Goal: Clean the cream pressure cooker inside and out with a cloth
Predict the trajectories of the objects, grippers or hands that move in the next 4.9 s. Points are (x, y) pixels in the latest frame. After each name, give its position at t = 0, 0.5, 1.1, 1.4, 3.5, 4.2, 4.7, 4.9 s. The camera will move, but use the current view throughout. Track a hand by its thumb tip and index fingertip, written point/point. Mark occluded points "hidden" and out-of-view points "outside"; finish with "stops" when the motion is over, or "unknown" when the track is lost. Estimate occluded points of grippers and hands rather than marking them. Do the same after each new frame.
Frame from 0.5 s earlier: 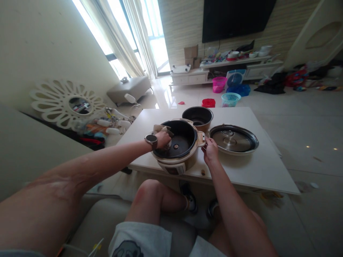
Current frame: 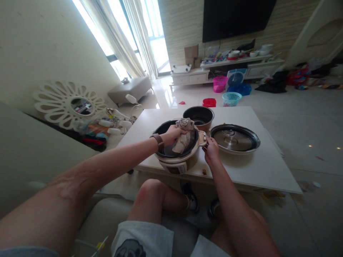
cream pressure cooker body: (177, 148) (177, 147) (176, 147) (177, 147) (176, 147) (175, 147) (174, 143) (163, 139)
brown patterned cloth: (184, 134) (177, 147) (183, 129) (176, 134) hidden (133, 151) stops
left hand: (189, 134)/(189, 130) (173, 152)/(175, 150) (183, 135)/(183, 139) (176, 137)/(176, 141) unknown
right hand: (206, 135)/(207, 141) (206, 135)/(207, 141) (206, 135)/(207, 141) (206, 135)/(207, 141) (207, 138)/(205, 139) (206, 136)/(204, 139) (202, 131)/(199, 137) (189, 124)/(188, 129)

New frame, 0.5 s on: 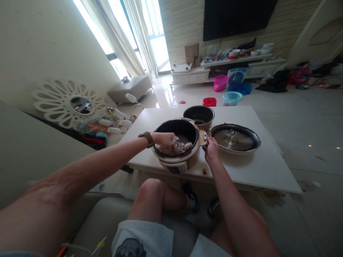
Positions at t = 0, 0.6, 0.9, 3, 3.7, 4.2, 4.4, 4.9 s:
cream pressure cooker body: (177, 146) (177, 147) (177, 146) (176, 147) (175, 147) (175, 143) (163, 138) (160, 135)
brown patterned cloth: (177, 146) (183, 128) (176, 133) hidden (133, 150) stops
left hand: (173, 151)/(176, 149) (183, 135)/(184, 138) (177, 136)/(176, 141) unknown
right hand: (206, 134)/(207, 140) (206, 135)/(207, 141) (206, 134)/(208, 141) (207, 137)/(206, 138) (207, 135)/(204, 138) (202, 131)/(199, 136) (190, 124)/(189, 129) (202, 121)/(203, 123)

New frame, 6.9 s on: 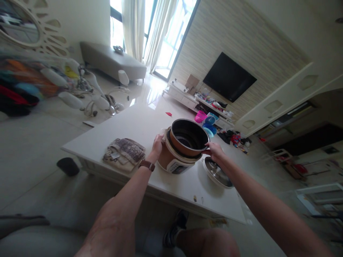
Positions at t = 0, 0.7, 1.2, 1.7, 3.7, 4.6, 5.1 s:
cream and maroon cooker lid: (218, 173) (218, 173) (218, 173) (218, 173) (248, 161) (187, 137) (186, 139)
left hand: (163, 134)/(163, 138) (166, 136)/(165, 135) (172, 138)/(164, 136) (187, 161)/(184, 154) (197, 171)/(198, 180) (162, 134)/(160, 132) (164, 135)/(162, 131)
right hand: (203, 143)/(206, 142) (199, 150)/(201, 154) (240, 167)/(242, 170) (230, 185)/(231, 186) (260, 157)/(260, 160) (187, 126)/(187, 124) (184, 129)/(185, 127)

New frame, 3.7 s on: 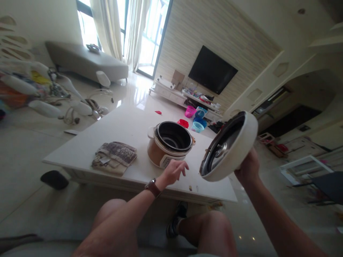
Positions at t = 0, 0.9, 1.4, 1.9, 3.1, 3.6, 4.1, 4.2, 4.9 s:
cream and maroon cooker lid: (229, 146) (174, 132) (175, 134) (175, 134) (175, 137) stops
left hand: (186, 162)/(188, 170) (150, 133)/(148, 130) (152, 133)/(150, 130) (154, 134)/(151, 129) unknown
right hand: (236, 141)/(237, 144) (173, 122)/(174, 120) (171, 125)/(172, 123) (173, 122)/(175, 121) (172, 126)/(172, 125) stops

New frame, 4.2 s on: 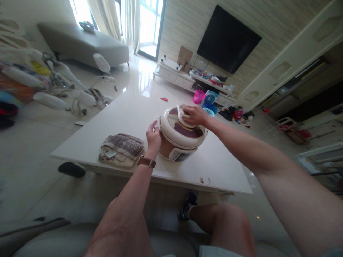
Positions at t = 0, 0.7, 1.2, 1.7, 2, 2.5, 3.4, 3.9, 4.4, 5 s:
cream pressure cooker body: (178, 143) (176, 142) (182, 138) stops
cream and maroon cooker lid: (184, 127) (183, 126) (187, 122) stops
left hand: (159, 125)/(158, 119) (158, 127)/(154, 120) (164, 131)/(163, 126) (173, 140)/(170, 138) (174, 140)/(169, 139) (173, 140)/(170, 139) stops
right hand: (182, 117)/(183, 116) (182, 115)/(182, 113) (191, 109)/(191, 107) (202, 156)/(201, 152) (193, 148)/(193, 150) (188, 146)/(190, 149) stops

